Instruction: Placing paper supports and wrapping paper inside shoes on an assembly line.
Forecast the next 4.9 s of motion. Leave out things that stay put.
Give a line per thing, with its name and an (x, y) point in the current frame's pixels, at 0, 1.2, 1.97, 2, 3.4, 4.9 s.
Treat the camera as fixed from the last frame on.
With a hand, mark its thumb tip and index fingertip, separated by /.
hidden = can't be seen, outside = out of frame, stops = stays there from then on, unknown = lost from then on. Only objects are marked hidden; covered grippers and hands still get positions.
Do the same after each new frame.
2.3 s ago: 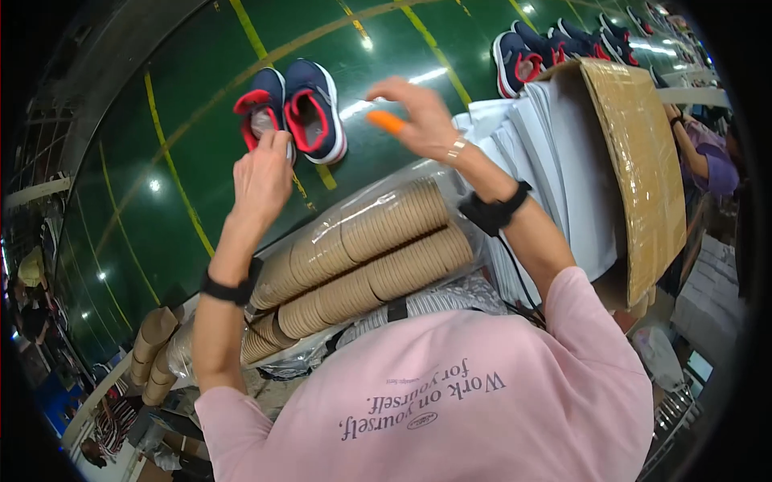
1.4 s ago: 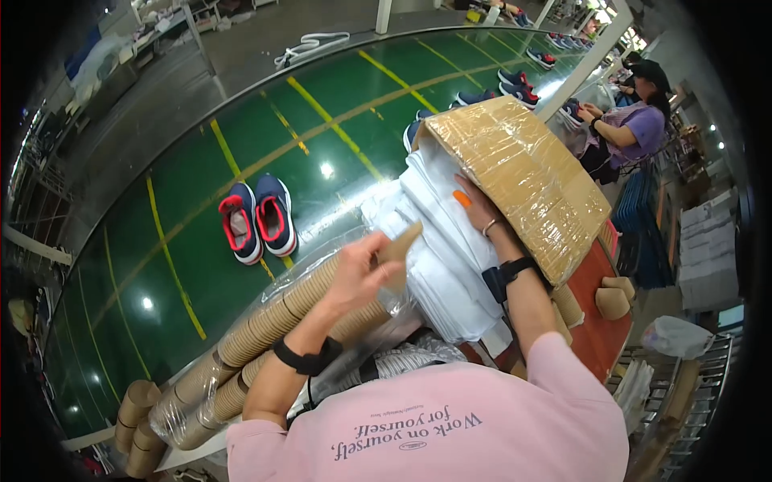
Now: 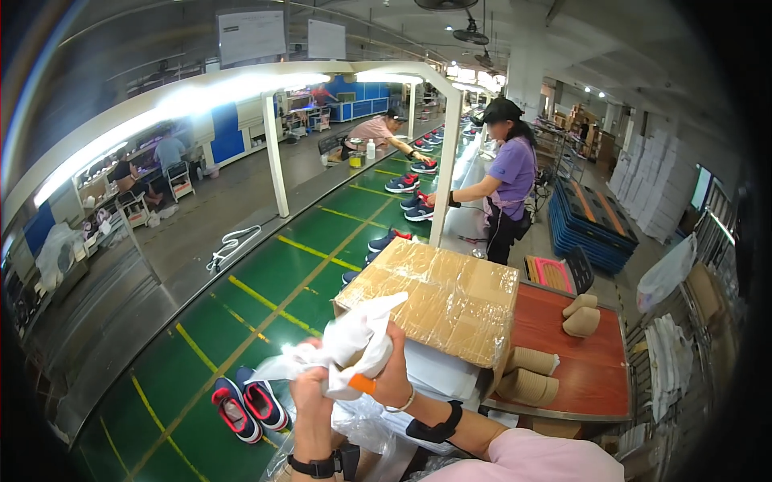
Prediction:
white wrapping paper sheet: (344, 346) (294, 400) (296, 380) (293, 379) (310, 352) (310, 352)
navy sneaker with red lining: hidden (269, 393) (288, 374) (286, 372) (311, 352) (311, 352)
left hand: (328, 371)/(316, 340) (273, 395)/(256, 378) (279, 375)/(274, 369) (278, 376)/(274, 370) (462, 469)/(469, 456) (468, 468)/(474, 452)
right hand: (346, 368)/(376, 324) (310, 406)/(303, 387) (302, 387)/(294, 366) (302, 387)/(295, 366) (481, 462)/(483, 464) (492, 463)/(493, 463)

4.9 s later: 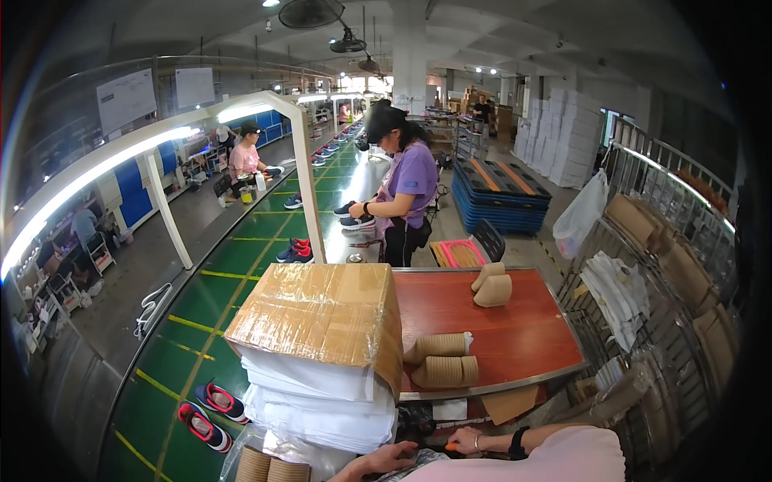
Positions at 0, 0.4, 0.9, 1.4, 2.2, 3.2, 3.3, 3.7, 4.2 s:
left hand: (416, 462)/(418, 444) (422, 469)/(421, 464) (420, 462)/(426, 450) (422, 468)/(432, 457) (409, 469)/(416, 456) (405, 459)/(415, 449) stops
right hand: (446, 449)/(449, 449) (448, 458)/(443, 458) (444, 446)/(444, 443) (462, 470)/(455, 472) (436, 462)/(437, 459) (433, 462)/(424, 452) (434, 463)/(422, 453) (449, 462)/(436, 450) (443, 453)/(442, 447)

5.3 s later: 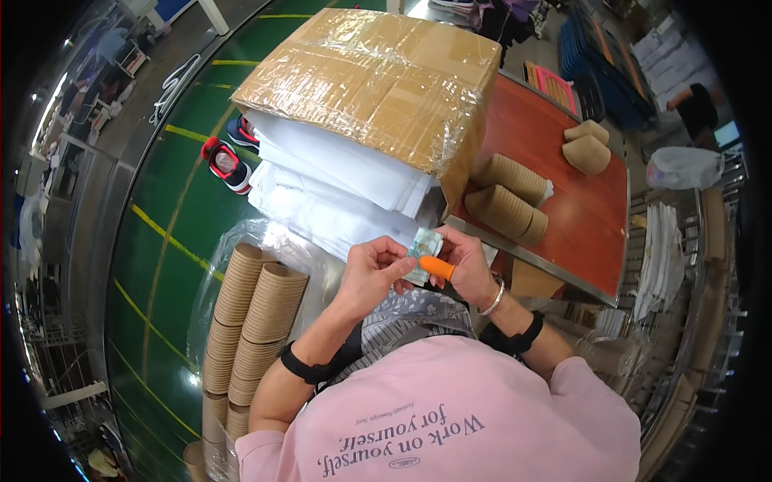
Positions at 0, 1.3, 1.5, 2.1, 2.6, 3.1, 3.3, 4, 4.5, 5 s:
small pale green packet: (423, 253) (452, 262) (427, 253) hidden hidden hidden hidden hidden hidden hidden
left hand: (413, 261)/(411, 260) (436, 254)/(441, 253) (420, 254)/(412, 244) (454, 312)/(459, 310) (475, 317)/(482, 312) (456, 306)/(466, 302) (460, 299)/(459, 295) (427, 293)/(441, 284) (416, 302)/(443, 284) (412, 304)/(435, 295)
right hand: (424, 262)/(421, 241) (457, 260)/(456, 257) (457, 258)/(432, 229) (460, 305)/(459, 300) (468, 309)/(461, 303) (462, 320)/(461, 311) (452, 308)/(450, 302) (445, 305)/(448, 307) (447, 301)/(449, 302) (454, 322)/(449, 314)

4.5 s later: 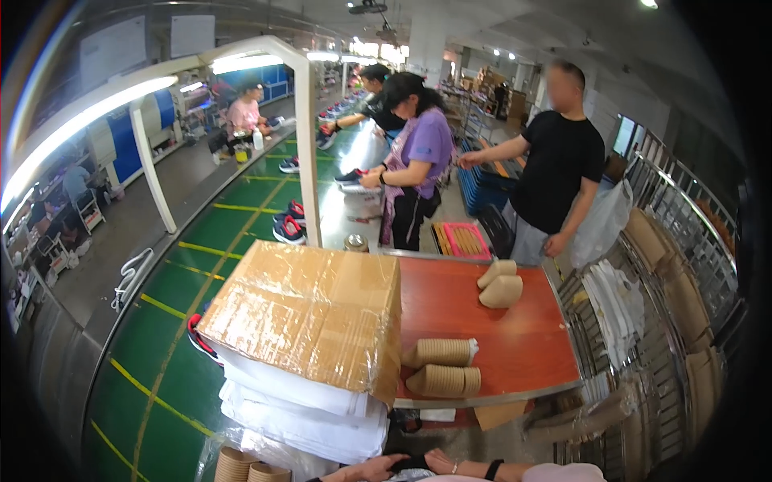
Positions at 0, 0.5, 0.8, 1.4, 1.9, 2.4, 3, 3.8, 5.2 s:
left hand: (393, 474)/(411, 453) (391, 475)/(409, 462) (395, 480)/(408, 467) (395, 478)/(408, 467) (412, 476)/(407, 470) (411, 478)/(411, 468) (421, 468)/(423, 464) (417, 461)/(415, 460) (407, 470)/(394, 473)
right hand: (424, 462)/(426, 462) (435, 476)/(428, 472) (430, 469)/(423, 461) (435, 474)/(422, 467) (439, 476)/(428, 468) (445, 472)/(435, 467) (461, 467)/(447, 465) (443, 470)/(433, 463) (420, 465)/(413, 464)

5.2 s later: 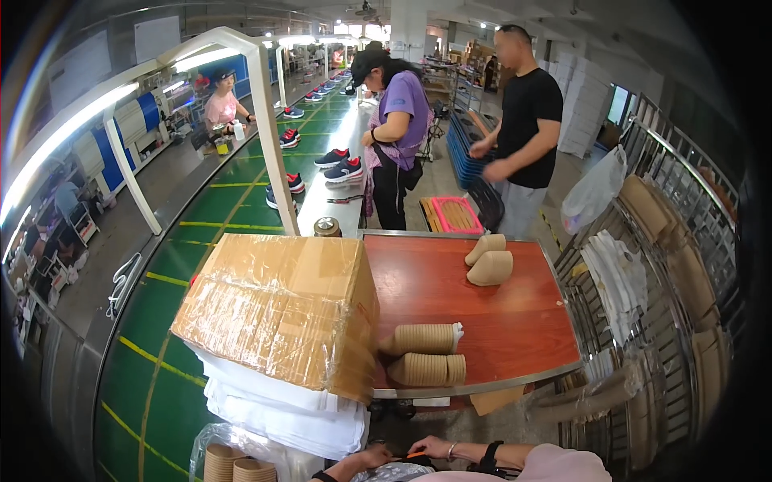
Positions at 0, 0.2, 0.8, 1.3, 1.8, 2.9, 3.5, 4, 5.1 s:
left hand: (400, 461)/(387, 464) (403, 453)/(392, 455) (397, 464)/(397, 460) (398, 463)/(390, 461) (406, 458)/(408, 454) (402, 457)/(404, 451) (388, 464)/(391, 458) outside/(287, 476) outside/(235, 447)
right hand: (412, 456)/(405, 454) (408, 454)/(402, 452) (403, 461)/(401, 458) (411, 456)/(401, 447) (419, 462)/(405, 454) (412, 456)/(404, 451) (421, 453)/(410, 456) (385, 458)/(381, 451) (217, 418)/(228, 423)

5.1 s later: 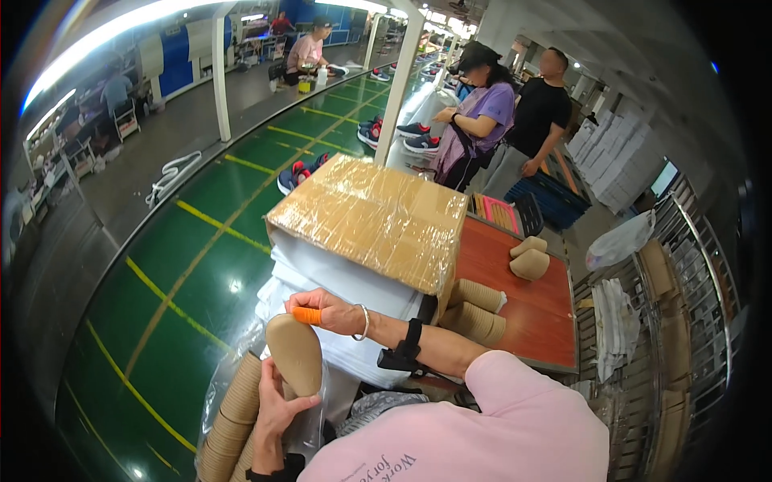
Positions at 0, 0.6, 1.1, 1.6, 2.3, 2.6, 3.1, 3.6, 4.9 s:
brown paper shoe support: (296, 353) (340, 374) (245, 318) (206, 260) (259, 287) hidden hidden hidden hidden
white wrapping paper sheet: (344, 283) (319, 286) (259, 300) (233, 300) (253, 266) (242, 316) (196, 374) (196, 402) (127, 476)
left hand: (315, 400)/(287, 356) (347, 401)/(345, 378) (278, 337)/(253, 323) (331, 401)/(318, 361) (221, 304)/(219, 274) (284, 324)/(263, 298) (216, 365)/(181, 351) (201, 384)/(175, 378) unknown
right hand: (291, 317)/(297, 326) (305, 265)/(304, 252) (259, 297)/(244, 288) (210, 295)/(189, 255) (256, 306)/(299, 238) (257, 339)/(255, 326) (235, 382)/(207, 320) (222, 394)/(197, 361) (140, 475)/(107, 453)

